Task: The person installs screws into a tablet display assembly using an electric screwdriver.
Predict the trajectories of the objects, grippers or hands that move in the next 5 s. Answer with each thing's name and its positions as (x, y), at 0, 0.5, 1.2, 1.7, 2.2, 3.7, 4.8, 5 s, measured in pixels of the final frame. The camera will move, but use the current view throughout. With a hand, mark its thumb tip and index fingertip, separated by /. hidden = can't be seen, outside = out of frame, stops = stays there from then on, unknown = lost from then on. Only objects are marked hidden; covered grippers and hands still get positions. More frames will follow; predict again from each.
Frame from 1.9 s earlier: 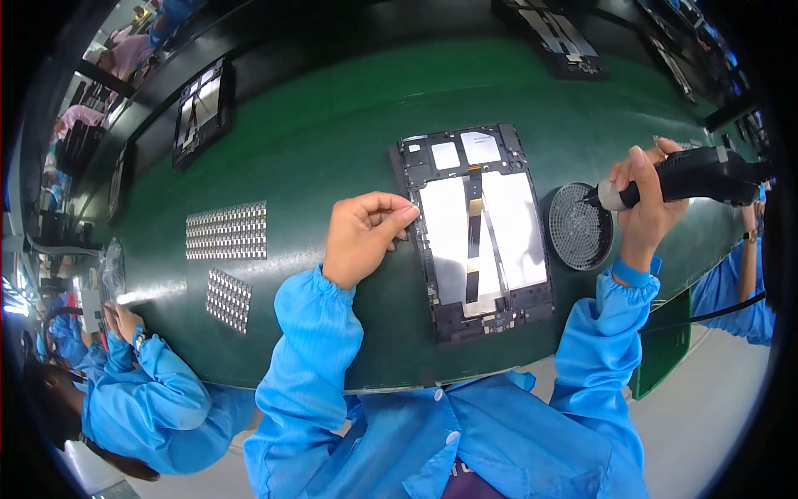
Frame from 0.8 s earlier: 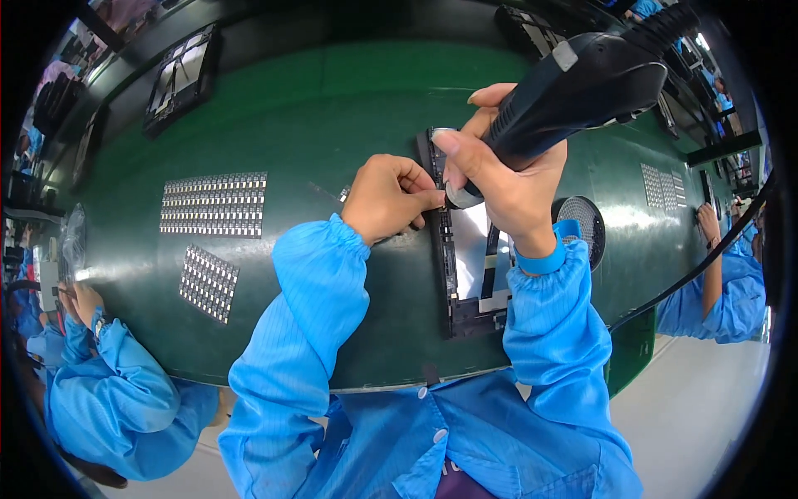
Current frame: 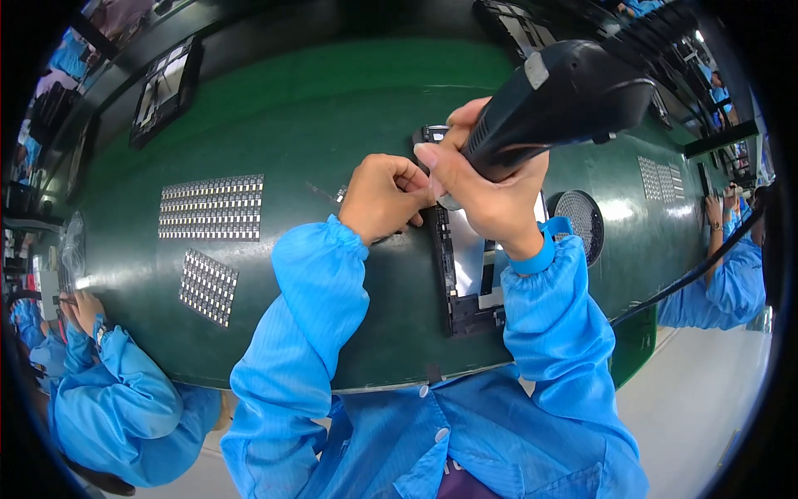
black electric screwdriver: (542, 110) (672, 180) (655, 170) (670, 172) (531, 81) (663, 206) (612, 211) (596, 201)
tablet display assembly: (478, 240) (478, 240) (478, 240) (478, 240) (478, 240) (478, 240) (299, 43) (284, 39)
left hand: (437, 193)/(428, 194) (432, 197)/(416, 196) (425, 195)/(407, 194) (421, 186)/(412, 190) (429, 183)/(419, 190) (412, 223)/(408, 211) (292, 107)/(289, 93) (292, 105)/(299, 80)
right hand: (427, 153)/(454, 113) (627, 161)/(643, 149) (601, 156)/(618, 149) (618, 147)/(638, 129) (436, 110)/(457, 82) (606, 177)/(631, 159) (552, 215)/(574, 193) (546, 211)/(565, 215)

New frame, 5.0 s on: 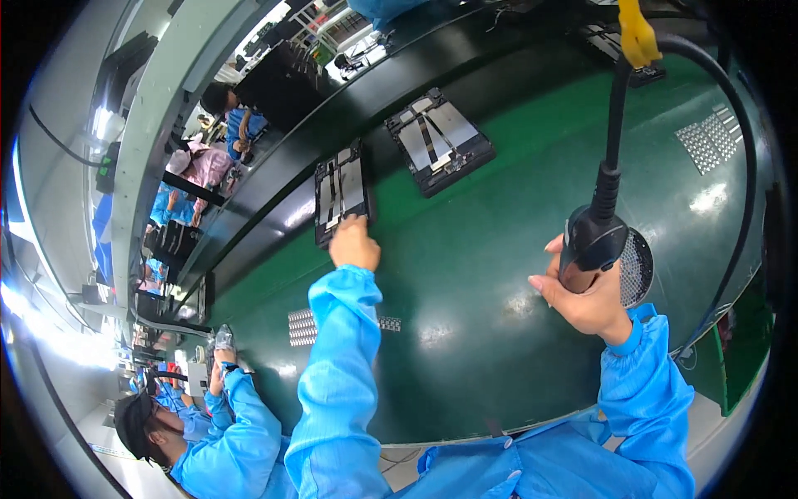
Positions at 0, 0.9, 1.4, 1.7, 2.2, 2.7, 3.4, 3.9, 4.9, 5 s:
black electric screwdriver: (591, 243) (577, 247) (618, 210) (622, 199) (621, 204) (623, 196) (621, 197) (623, 200) (665, 153) (666, 153)
tablet display assembly: (342, 190) (320, 207) stops
tablet display assembly: (438, 141) (421, 133) (494, 268) (499, 309) (523, 299) stops
short strip of small metal brackets: (389, 323) (389, 323) (389, 323) (389, 323) (389, 323) (414, 318) (431, 318) stops
left hand: (365, 239)/(363, 219) (402, 191)/(396, 154) (483, 367)/(491, 324) (503, 406)/(459, 352) (438, 357)/(418, 329) (399, 322)/(387, 313) (418, 324)/(411, 317) (418, 326)/(407, 325) (518, 319)/(513, 314) (517, 320)/(513, 315)
right hand: (537, 278)/(559, 273) (540, 293)/(554, 252) (559, 253)/(576, 223) (560, 246)/(573, 211) (569, 236)/(582, 203) (568, 234)/(581, 201) (566, 235)/(579, 202) (570, 235)/(580, 201) (612, 177)/(628, 158) (610, 176)/(625, 157)

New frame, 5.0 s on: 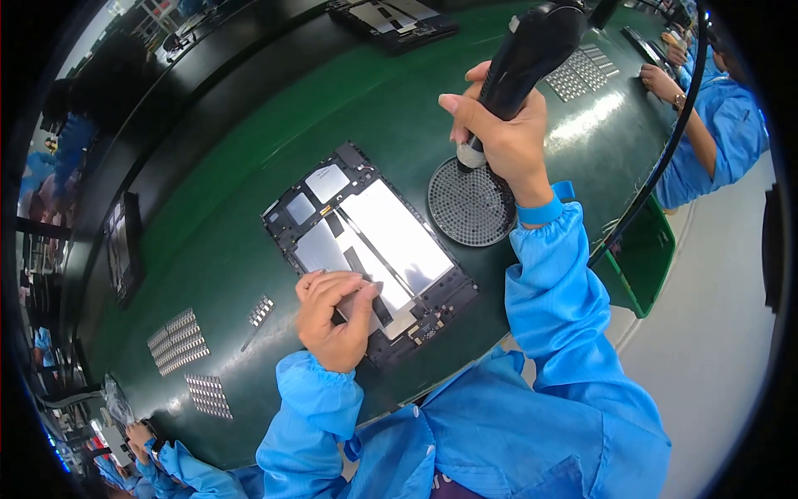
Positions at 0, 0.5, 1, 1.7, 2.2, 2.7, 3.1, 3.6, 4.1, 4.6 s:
black electric screwdriver: (521, 69) (510, 70) (506, 71) (516, 94) (524, 97) (278, 177) (254, 190) (280, 204) (268, 227) (223, 279)
left hand: (364, 287)/(356, 283) (301, 291)/(288, 288) (270, 294)/(264, 288) (300, 271)/(297, 270) (300, 270)/(300, 268) (312, 262)/(288, 244) (316, 262)/(295, 242) (317, 260)/(296, 247) (303, 250)/(294, 243) (296, 266)/(288, 254)
right hand: (446, 100)/(466, 78) (439, 105)/(457, 84) (432, 105)/(451, 86) (450, 112)/(462, 84) (446, 119)/(466, 82) (236, 246)/(238, 197) (230, 257)/(229, 220) (249, 271)/(239, 235) (235, 282)/(246, 266) (228, 307)/(217, 268)

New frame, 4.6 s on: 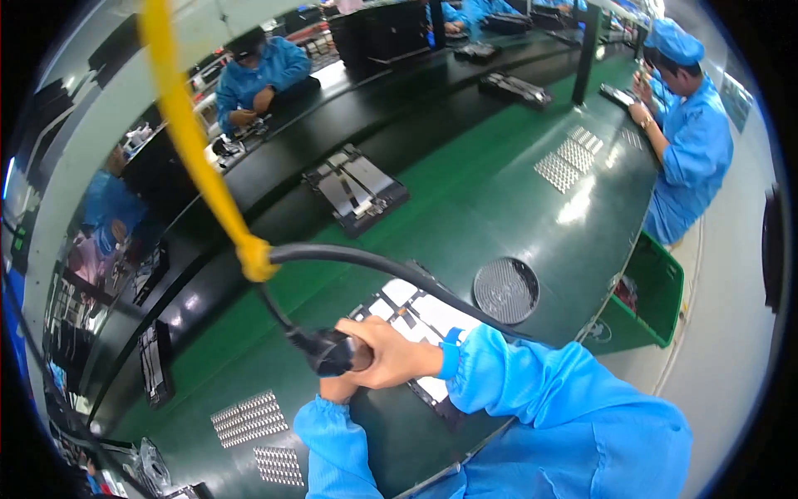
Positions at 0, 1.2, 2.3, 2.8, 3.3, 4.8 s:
black electric screwdriver: (337, 352) (520, 187) (516, 217) (377, 268) (375, 271) (434, 273)
right hand: (338, 374)/(333, 343) (478, 219)/(491, 201) (451, 259)/(463, 223) (342, 330)/(341, 298) (339, 332)/(343, 302) (418, 301)/(384, 268)

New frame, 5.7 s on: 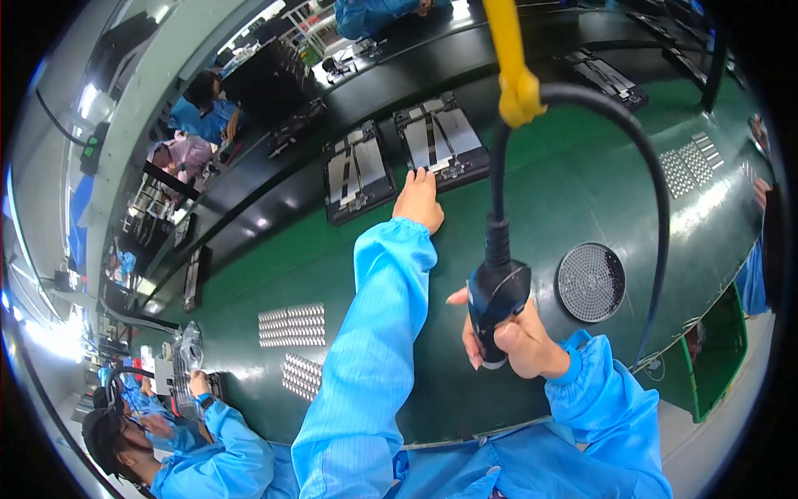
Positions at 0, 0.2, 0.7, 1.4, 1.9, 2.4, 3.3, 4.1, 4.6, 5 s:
black electric screwdriver: (496, 306) (496, 308) (482, 306) (511, 263) (609, 217) (605, 220) (581, 239) (657, 182) (640, 181) (631, 178)
tablet display assembly: (440, 141) (382, 185) stops
tablet display assembly: (358, 172) (358, 172) (346, 166) (341, 196) (464, 319) (466, 316) (466, 316) (470, 317) (499, 306) (499, 306)
left hand: (426, 204)/(425, 174) (397, 216)/(402, 181) (329, 219)/(327, 195) (316, 232)/(309, 209) (445, 396)/(454, 382) (390, 340)/(373, 331) (387, 338)/(374, 334) (435, 336)/(422, 342) (498, 340)/(500, 335) (475, 327)/(472, 324)
right hand: (488, 332)/(464, 320) (499, 341)/(461, 309) (474, 342)/(463, 304) (484, 295)/(500, 266) (548, 234)/(560, 211) (548, 240)/(559, 215) (515, 286)/(537, 220) (598, 207)/(613, 171) (586, 200)/(603, 186) (579, 201)/(597, 189)

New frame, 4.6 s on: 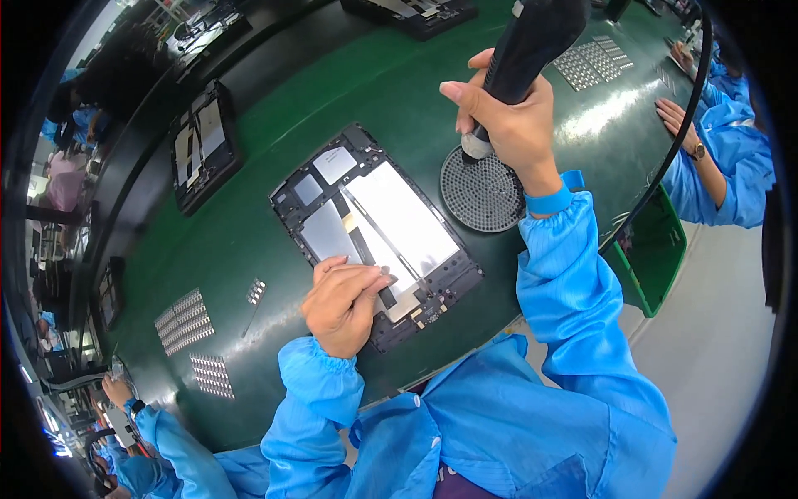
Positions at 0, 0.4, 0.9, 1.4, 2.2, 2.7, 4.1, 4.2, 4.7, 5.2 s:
black electric screwdriver: (524, 56) (511, 56) (534, 65) (546, 63) (181, 173) (236, 138) (245, 170) (242, 166) (525, 61) (502, 62)
left hand: (379, 278)/(377, 273) (347, 270)/(339, 267) (305, 265)/(299, 259) (311, 242)/(306, 241) (283, 240)/(264, 203) (314, 230)/(278, 174) (318, 235)/(282, 178) (316, 240)/(280, 182) (306, 247)/(272, 188) (319, 260)/(287, 193)
right hand: (447, 86)/(471, 69) (440, 91)/(465, 75) (461, 87)/(478, 63) (458, 86)/(479, 65) (197, 242)/(216, 182) (218, 239)/(212, 196) (238, 238)/(220, 204) (228, 236)/(218, 192) (450, 82)/(474, 47) (430, 94)/(451, 76)

